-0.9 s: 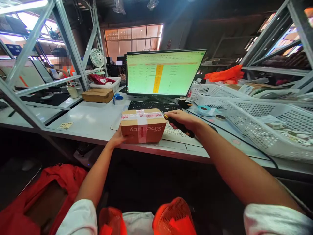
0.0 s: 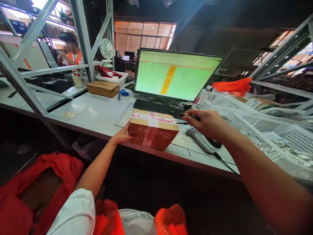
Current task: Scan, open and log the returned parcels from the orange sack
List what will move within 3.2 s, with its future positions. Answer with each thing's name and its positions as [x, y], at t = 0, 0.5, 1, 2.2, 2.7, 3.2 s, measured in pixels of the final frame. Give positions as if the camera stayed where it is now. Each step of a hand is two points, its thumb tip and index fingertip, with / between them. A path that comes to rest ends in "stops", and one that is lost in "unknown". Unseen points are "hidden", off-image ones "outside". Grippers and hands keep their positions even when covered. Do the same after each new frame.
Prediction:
cardboard box with red-and-white tape: [154, 129] [153, 133] [141, 123] [145, 125] [151, 124] [143, 124]
black and yellow utility knife: [192, 117] [144, 113] [179, 131] stops
left hand: [140, 138]/[139, 120] [139, 138]/[139, 123] [128, 124]/[123, 107] [145, 123]/[142, 117] [142, 123]/[142, 115] [143, 125]/[141, 121]
right hand: [180, 117]/[182, 119] [145, 114]/[146, 117] [179, 133]/[178, 132] [147, 103]/[149, 110] [146, 104]/[149, 111] [145, 103]/[146, 110]

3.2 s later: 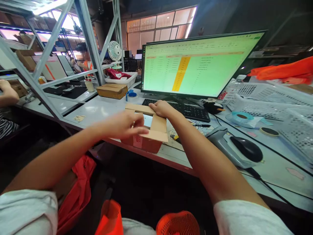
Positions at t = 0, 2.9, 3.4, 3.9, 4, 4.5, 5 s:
white Sbeauty product box: [147, 121] [147, 121] [151, 118] [151, 132] [151, 131] [148, 120] [152, 120]
grey barcode scanner: [227, 146] [227, 146] [220, 142] [210, 129] [205, 123] [215, 134] hidden
right hand: [149, 105]/[152, 112] [240, 144]/[244, 137] [218, 150]/[227, 147] unknown

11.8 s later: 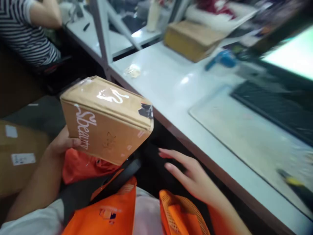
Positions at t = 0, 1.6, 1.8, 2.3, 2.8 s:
cardboard box with clear tape: [109, 119] [284, 176] [303, 183] outside [271, 140]
left hand: [83, 139]/[91, 122] [223, 173]/[284, 199] [226, 168]/outside [301, 144]/outside [243, 147]/[231, 109]

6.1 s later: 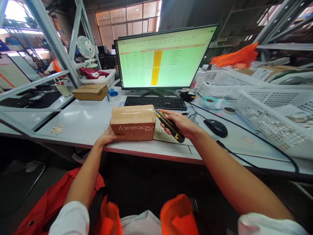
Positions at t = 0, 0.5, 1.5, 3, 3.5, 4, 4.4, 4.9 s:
black and yellow utility knife: [170, 127] [175, 136] [142, 127] [196, 137] [117, 117] [176, 121] [168, 130] [176, 138]
cardboard box with clear tape: [134, 123] [131, 119] [117, 127] [138, 133] [138, 135] [136, 132] [139, 132] [140, 131]
left hand: [125, 136]/[121, 121] [124, 130]/[110, 112] [122, 135]/[123, 113] [122, 145]/[122, 124] [122, 147]/[125, 126] [121, 139]/[117, 116] [141, 131]/[134, 121] [142, 129]/[133, 123]
right hand: [164, 117]/[156, 109] [172, 127]/[164, 118] [147, 139]/[141, 123] [178, 127]/[172, 114] [123, 118]/[116, 118] [172, 118]/[174, 118] [166, 130]/[165, 124] [135, 117]/[137, 114]

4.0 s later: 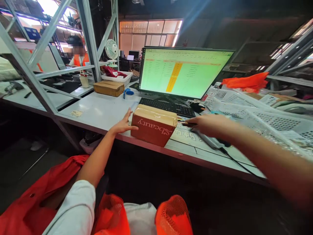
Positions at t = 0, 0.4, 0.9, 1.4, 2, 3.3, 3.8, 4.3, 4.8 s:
black and yellow utility knife: [190, 123] [179, 132] [186, 141] stops
grey barcode scanner: [208, 138] [208, 138] [208, 138] [208, 138] [208, 138] [208, 138] [208, 138] [208, 138] [200, 130]
peach Sbeauty product box: hidden hidden hidden hidden [161, 116] hidden hidden [154, 117] [157, 123]
left hand: [141, 128]/[137, 110] [159, 125]/[153, 116] [160, 123]/[152, 118] [158, 121]/[155, 116] [159, 120]/[158, 116] unknown
right hand: [186, 120]/[188, 121] [178, 131]/[176, 127] [155, 113]/[155, 112] [157, 105]/[160, 113] [160, 100]/[162, 107] unknown

